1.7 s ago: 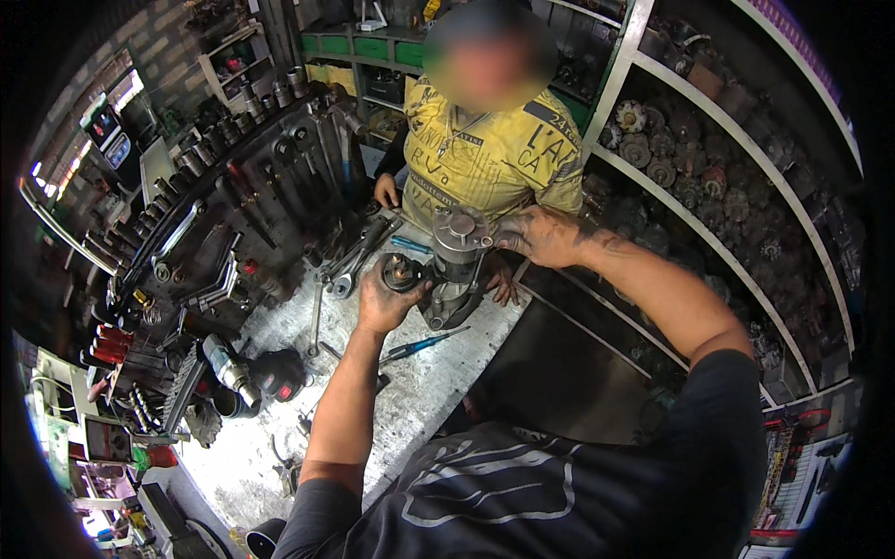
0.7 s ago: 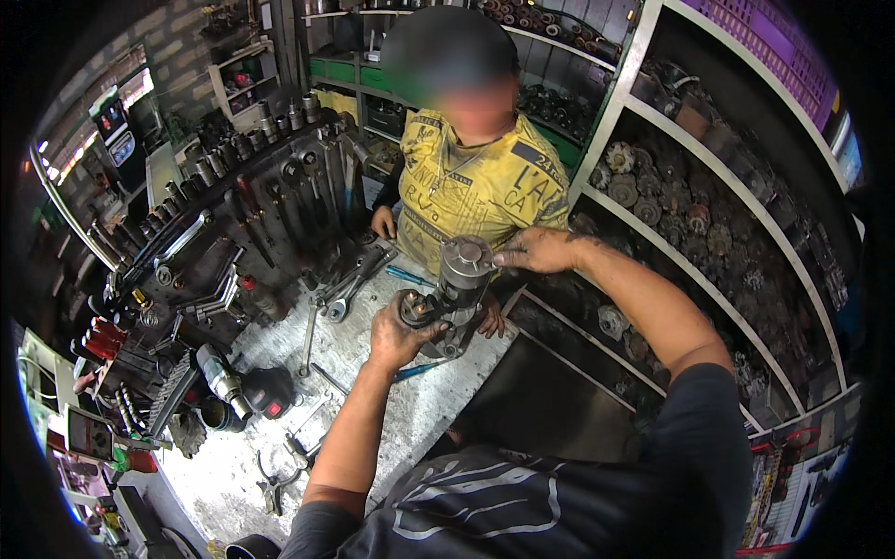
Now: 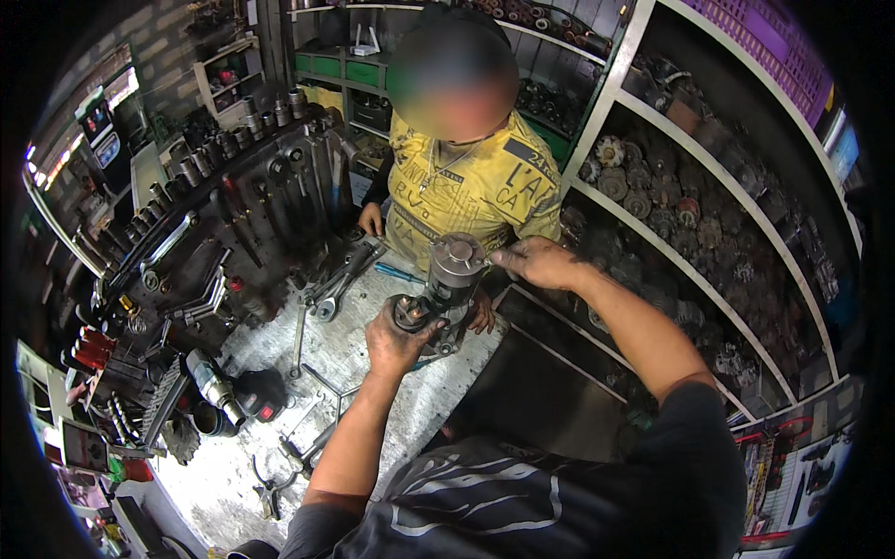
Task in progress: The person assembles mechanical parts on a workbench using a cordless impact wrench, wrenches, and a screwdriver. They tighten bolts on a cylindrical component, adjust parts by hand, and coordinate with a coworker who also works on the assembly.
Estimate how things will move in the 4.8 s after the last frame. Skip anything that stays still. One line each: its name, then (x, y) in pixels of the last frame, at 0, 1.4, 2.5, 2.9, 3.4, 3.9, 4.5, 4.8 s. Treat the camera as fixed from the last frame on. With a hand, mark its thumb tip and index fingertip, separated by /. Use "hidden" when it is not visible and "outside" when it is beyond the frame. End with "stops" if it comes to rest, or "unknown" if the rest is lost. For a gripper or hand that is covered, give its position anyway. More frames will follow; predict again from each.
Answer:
small silver combination wrench: (501, 256) (502, 250) (504, 227) (513, 290) (518, 267) (517, 290) (508, 259) (516, 298)
left hand: (440, 324)/(404, 301) (433, 330)/(405, 303) (420, 310)/(396, 271) (419, 327)/(399, 298) (422, 327)/(403, 294) (424, 327)/(404, 295) (423, 329)/(401, 288) (422, 324)/(399, 288)
right hand: (492, 253)/(515, 268) (493, 258)/(491, 246) (490, 230)/(496, 228) (497, 271)/(501, 288) (498, 278)/(513, 286) (502, 261)/(504, 295) (500, 267)/(505, 269) (500, 263)/(498, 288)

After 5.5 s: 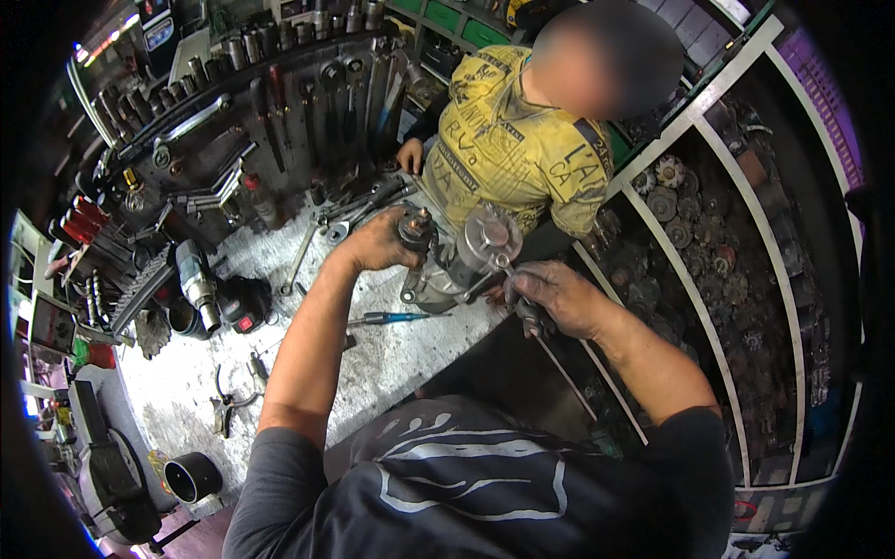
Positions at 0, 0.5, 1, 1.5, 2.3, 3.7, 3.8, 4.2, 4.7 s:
starter motor: (461, 257) (462, 262) (471, 266) (469, 266) (472, 264) (479, 252) stops
small silver combination wrench: (522, 293) (515, 213) (532, 207) (517, 196) (515, 268) (558, 251) (554, 247) (551, 289) (554, 242)
left hand: (416, 262)/(415, 221) (430, 260)/(402, 215) (441, 253)/(423, 216) (441, 254)/(417, 215) (445, 248)/(425, 212) (441, 259)/(414, 227) (442, 260)/(414, 226) (431, 267)/(412, 222) (431, 269)/(410, 220)
right hand: (519, 271)/(514, 294) (513, 216)/(520, 216) (526, 214)/(543, 221) (512, 195)/(520, 190) (510, 278)/(510, 257) (542, 262)/(549, 269) (543, 257)/(548, 249) (535, 251)/(529, 269) (543, 250)/(551, 246)

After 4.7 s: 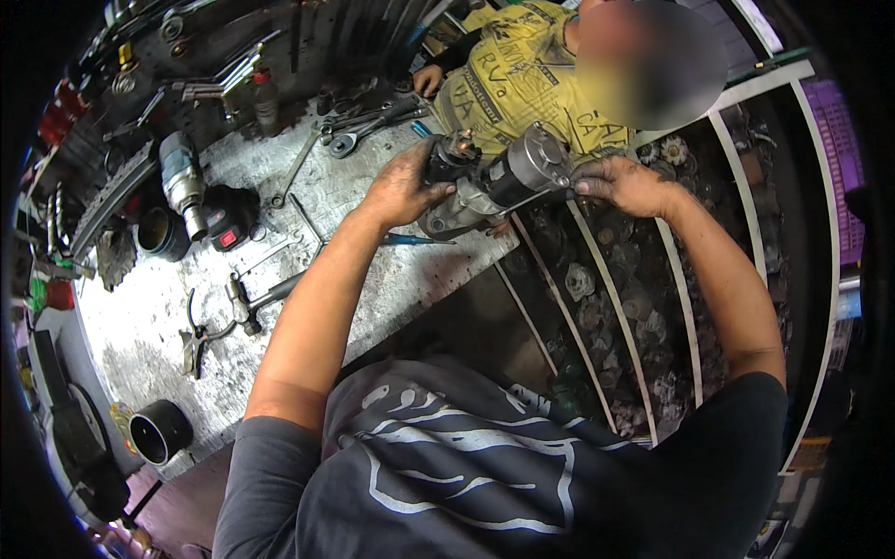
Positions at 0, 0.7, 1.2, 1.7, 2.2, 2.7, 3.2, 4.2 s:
starter motor: (498, 182) (497, 182) (496, 180) (499, 178) (495, 178) (496, 179) (468, 173) (462, 170)
small silver combination wrench: (586, 182) (580, 190) (567, 223) (582, 193) hidden hidden hidden (507, 316)
left hand: (451, 190)/(434, 137) (449, 189)/(433, 137) (449, 192)/(433, 141) (449, 195)/(435, 146) (443, 193)/(439, 152) (445, 192)/(435, 148) (429, 183)/(437, 150) (425, 181)/(401, 144)
right hand: (577, 187)/(579, 186) (565, 194)/(566, 203) (566, 185)/(552, 203) (570, 201)/(581, 189) (492, 198)/(518, 158) (492, 194)/(514, 160) (503, 211)/(516, 181) (505, 325)/(504, 314)

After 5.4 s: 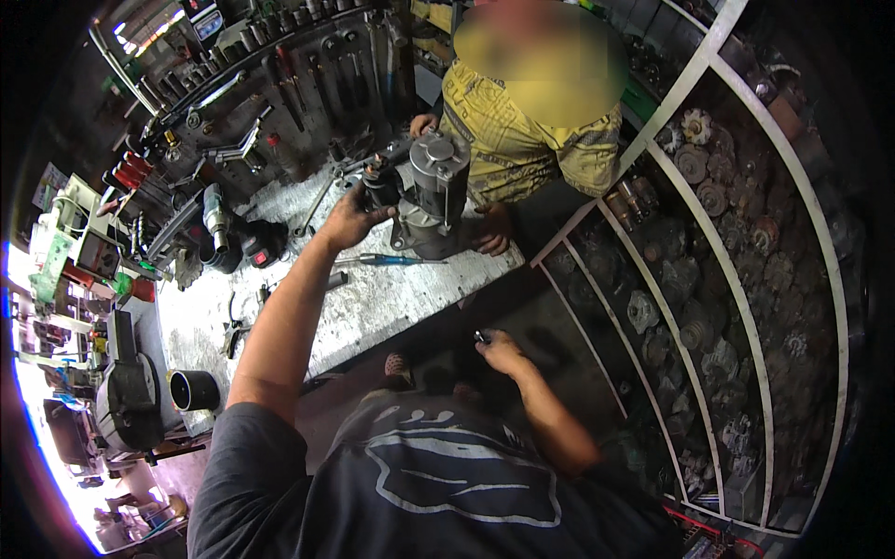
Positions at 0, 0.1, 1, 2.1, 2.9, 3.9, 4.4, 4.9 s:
starter motor: (431, 193) (426, 192) (435, 201) (432, 214) (439, 210) (436, 195) stops
small silver combination wrench: (481, 337) (481, 341) (508, 205) (472, 225) (498, 193) (430, 277) (348, 315) (339, 315)
left hand: (395, 210)/(378, 183) (391, 211)/(375, 183) (434, 157)/(441, 126) (469, 180)/(473, 170) (477, 177)/(477, 169) (436, 277)/(439, 257) (333, 320)/(329, 324) (322, 322)/(304, 311)
right hand: (476, 343)/(480, 333) (476, 345)/(478, 337) (487, 178)/(488, 182) (462, 195)/(450, 217) (508, 192)/(517, 208) (442, 289)/(438, 280) (377, 306)/(367, 286) (359, 281)/(336, 269)

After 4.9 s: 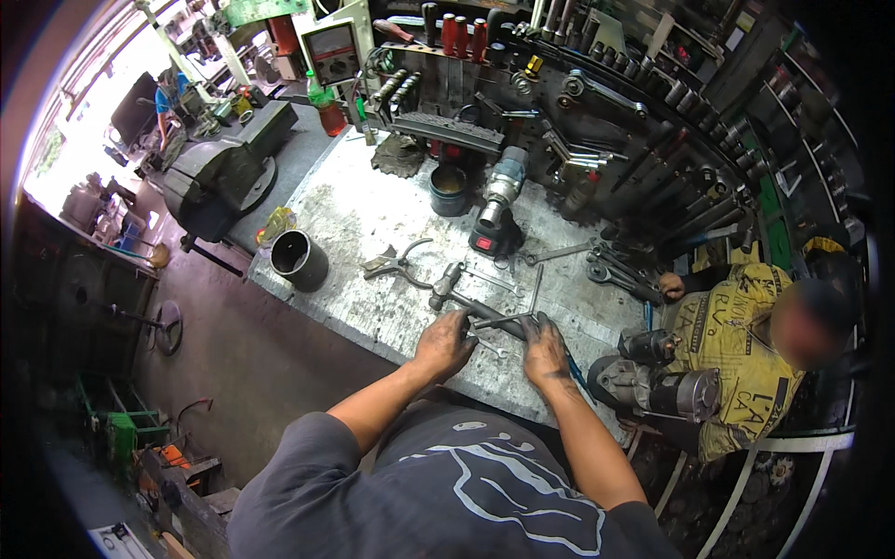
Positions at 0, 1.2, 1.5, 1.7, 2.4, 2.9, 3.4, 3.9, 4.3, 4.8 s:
cordless impact wrench: (501, 193) (504, 191) (503, 210) (505, 258) (627, 446) (583, 483) (569, 492) (629, 489) (623, 500) (628, 499)
short steel socket: (488, 215) (489, 213) (474, 253) (464, 280) (448, 256) (501, 261) stops
small steel socket: hidden hidden hidden hidden hidden (588, 41) (635, 193) (629, 433) (622, 463) (636, 457)
left hand: (472, 340)/(466, 314) (501, 220)/(455, 189) (493, 239)/(475, 201) (472, 289)/(473, 248) (442, 264)/(448, 250) (575, 54)/(591, 35) (568, 45)/(566, 39) (635, 420)/(624, 422) (638, 456)/(610, 456) (651, 455)/(644, 455)
right hand: (529, 343)/(523, 315) (525, 338)/(535, 305) (511, 304)/(535, 269) (485, 259)/(497, 219) (594, 452)/(606, 425) (558, 479)/(578, 463) (547, 478)/(559, 464) (622, 488)/(613, 450) (618, 499)/(611, 466) (597, 509)/(625, 474)

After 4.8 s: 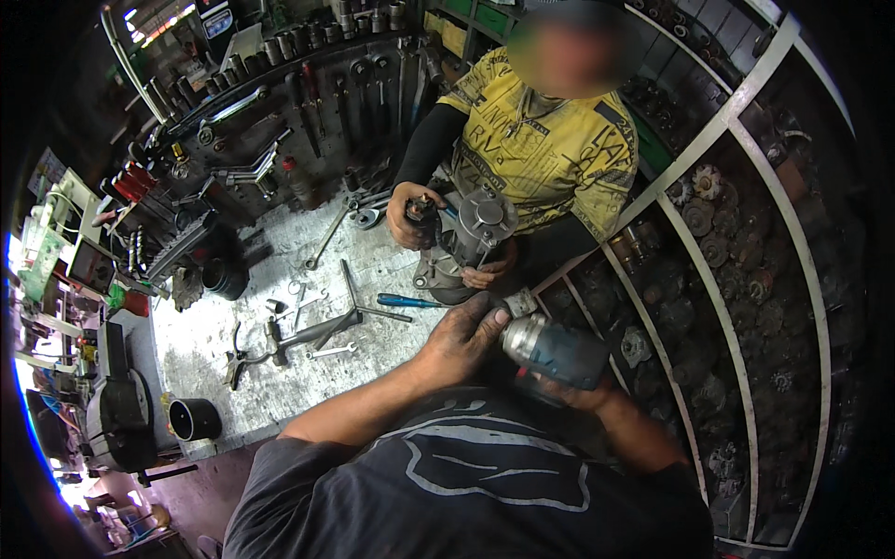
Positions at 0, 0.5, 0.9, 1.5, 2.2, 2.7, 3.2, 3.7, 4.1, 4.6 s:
starter motor: (464, 243) (451, 224) (481, 220) (475, 225) (477, 235) (477, 237) (477, 233) (466, 228) (451, 224) (451, 224)
cordless impact wrench: (554, 354) (576, 216) (573, 230) (591, 225) (554, 155) (546, 154) (548, 143) (551, 144) (676, 150) (605, 336)
small steel socket: (499, 324) (505, 299) (509, 278) (515, 245) (500, 197) (494, 197) (514, 182) (539, 163) (562, 146) (516, 323)
left hand: (505, 310)/(512, 313) (500, 259)/(503, 224) (502, 269)/(507, 236) (507, 271)/(508, 239) (495, 207)/(501, 189) (489, 197)/(491, 194) (489, 199)/(494, 191) (496, 190)/(500, 176) (520, 81)/(529, 75) (489, 248)/(497, 245)
right hand: (535, 387)/(530, 337) (567, 268)/(567, 233) (564, 272)/(577, 276) (582, 274)/(593, 280) (552, 202)/(572, 213) (549, 199)/(567, 208) (558, 187)/(576, 198) (564, 184)/(576, 188) (666, 215)/(650, 164) (581, 385)/(581, 327)

